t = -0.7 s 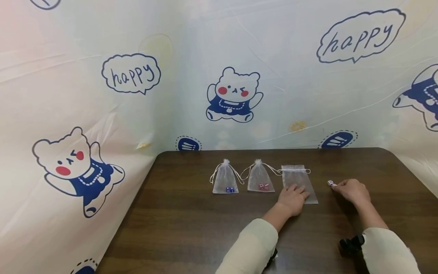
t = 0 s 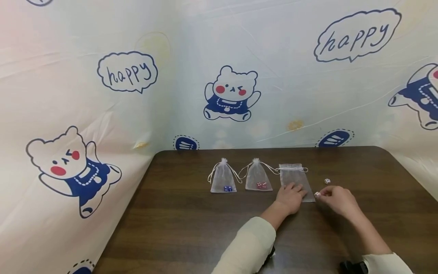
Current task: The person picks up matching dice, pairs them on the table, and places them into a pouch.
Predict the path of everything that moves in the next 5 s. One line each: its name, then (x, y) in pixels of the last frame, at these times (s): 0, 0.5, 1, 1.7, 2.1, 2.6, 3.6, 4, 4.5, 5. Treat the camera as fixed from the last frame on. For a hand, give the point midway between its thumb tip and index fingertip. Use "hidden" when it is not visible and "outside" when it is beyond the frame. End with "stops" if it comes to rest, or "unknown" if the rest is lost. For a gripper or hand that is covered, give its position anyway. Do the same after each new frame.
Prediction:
white die: (318, 195) (307, 214) stops
white die: (327, 181) (327, 181) (327, 181) (327, 181) (327, 181) (326, 181) (325, 182) (325, 181) (321, 193) (314, 210)
right hand: (314, 198) (303, 217) (304, 220) (314, 192) (321, 185) (323, 181) (322, 184) (321, 183) (315, 195) (306, 212)

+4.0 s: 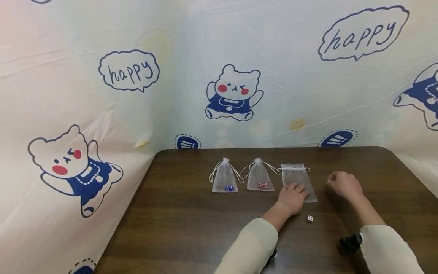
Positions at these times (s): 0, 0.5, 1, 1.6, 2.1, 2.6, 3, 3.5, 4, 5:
white die: (328, 182) (324, 194) (316, 211) (317, 218) stops
sheer white drawstring pouch: (298, 180) (298, 180) (298, 180) (298, 180) (299, 181) (303, 181) (302, 169) (296, 181) (292, 189) (285, 194)
left hand: (300, 196) (300, 197) (300, 196) (300, 196) (299, 198) (300, 193) (303, 178) (297, 198) (288, 201) (270, 188)
right hand: (324, 183) (317, 196) (309, 213) (308, 222) (312, 211) (317, 198) (323, 184) (302, 184) (299, 179) (293, 186)

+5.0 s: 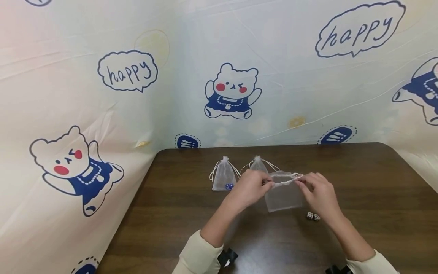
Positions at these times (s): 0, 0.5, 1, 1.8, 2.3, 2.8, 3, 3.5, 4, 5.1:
white die: (317, 218) (317, 218) (316, 216) (319, 174) (311, 165) (280, 186) (277, 186) (270, 188) (267, 189) (264, 192)
sheer white drawstring pouch: (284, 191) (275, 176) (275, 176) (277, 183) (277, 186) (277, 187) (274, 183) (272, 181) stops
left hand: (268, 185) (263, 172) (263, 172) (266, 178) (268, 181) (271, 181) (268, 176) (266, 172) stops
right hand: (291, 183) (306, 207) (312, 219) (315, 177) (305, 166) (284, 171) (287, 169) (295, 181) (297, 194) (304, 214)

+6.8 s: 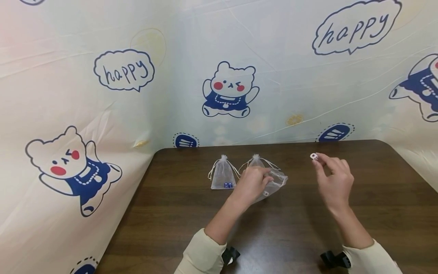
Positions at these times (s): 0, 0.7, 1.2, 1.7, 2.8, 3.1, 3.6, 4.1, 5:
white die: (314, 156) (287, 165) hidden hidden hidden hidden hidden hidden hidden
sheer white drawstring pouch: (273, 184) (274, 185) (272, 186) (276, 186) (278, 186) (282, 186) (281, 182) (282, 184) (281, 181)
left hand: (267, 174) (269, 175) (268, 175) (270, 175) (271, 178) (271, 181) (265, 185) (261, 185) (256, 178)
right hand: (310, 157) (282, 166) (279, 169) (290, 166) (289, 171) (294, 168) (296, 167) (304, 163) (312, 162)

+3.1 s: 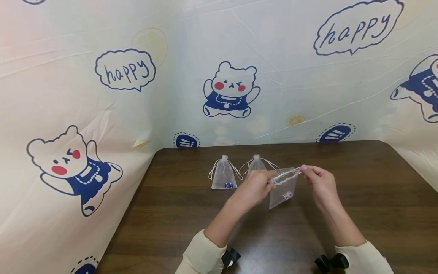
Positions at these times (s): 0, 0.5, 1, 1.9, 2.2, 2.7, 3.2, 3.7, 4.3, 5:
sheer white drawstring pouch: (283, 186) (282, 183) (283, 185) (282, 181) (283, 183) (282, 179) (283, 178) (283, 179) (285, 180) (292, 177)
left hand: (272, 181) (266, 185) (262, 185) (257, 178) (255, 174) (252, 168) (249, 166) (244, 165) (245, 166) (255, 162)
right hand: (295, 168) (297, 167) (305, 163) (314, 163) (316, 163) (319, 163) (324, 164) (326, 165) (328, 165) (336, 165)

